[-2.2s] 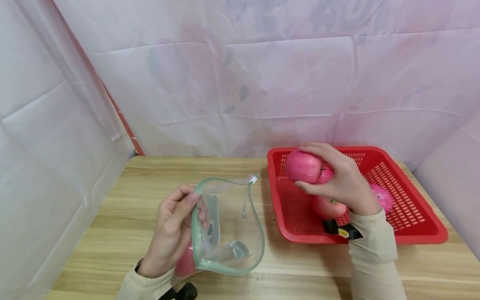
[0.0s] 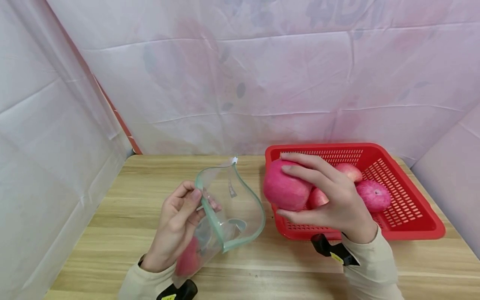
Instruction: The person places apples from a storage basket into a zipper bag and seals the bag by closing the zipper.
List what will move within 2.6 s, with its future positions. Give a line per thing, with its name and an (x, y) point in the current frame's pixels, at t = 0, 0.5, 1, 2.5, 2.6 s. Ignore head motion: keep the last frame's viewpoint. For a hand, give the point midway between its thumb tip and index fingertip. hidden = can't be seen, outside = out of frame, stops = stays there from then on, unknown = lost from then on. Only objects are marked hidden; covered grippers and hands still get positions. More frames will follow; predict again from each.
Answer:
deep pink apple: (287, 185) (260, 194) (250, 202) hidden hidden
right hand: (290, 190) (262, 201) (251, 212) (249, 204) unknown

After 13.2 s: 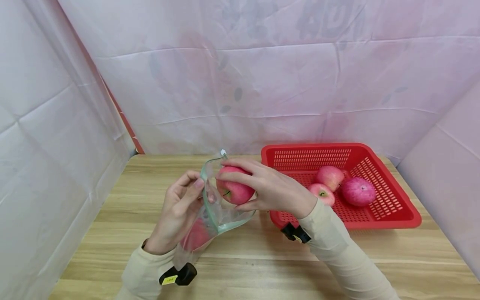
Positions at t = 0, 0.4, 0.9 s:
pink apple with stem: (235, 185) (228, 207) (213, 210)
right hand: (232, 195) (235, 190) (249, 182)

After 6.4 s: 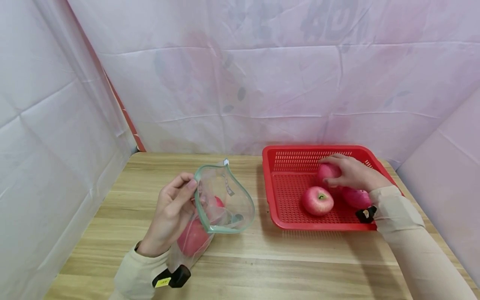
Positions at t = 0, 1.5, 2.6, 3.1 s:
pink and yellow apple: (329, 174) (326, 163) (316, 158) (312, 161)
right hand: (332, 173) (327, 165) (318, 165) (310, 167)

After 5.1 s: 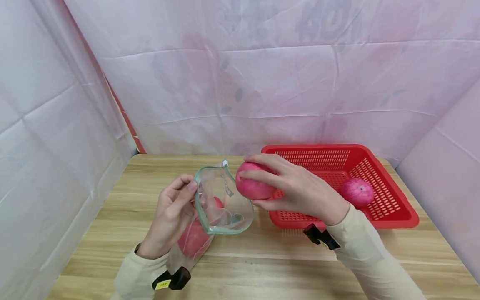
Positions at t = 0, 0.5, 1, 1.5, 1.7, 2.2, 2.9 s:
pink and yellow apple: (256, 180) (244, 187) (238, 191) (237, 193) (236, 193) (228, 212) (223, 209)
left hand: (203, 187) (203, 187) (202, 187) (202, 187) (203, 186) (202, 186) (191, 177)
right hand: (255, 191) (244, 199) (237, 204) (236, 207) (235, 208) (239, 197) (272, 187)

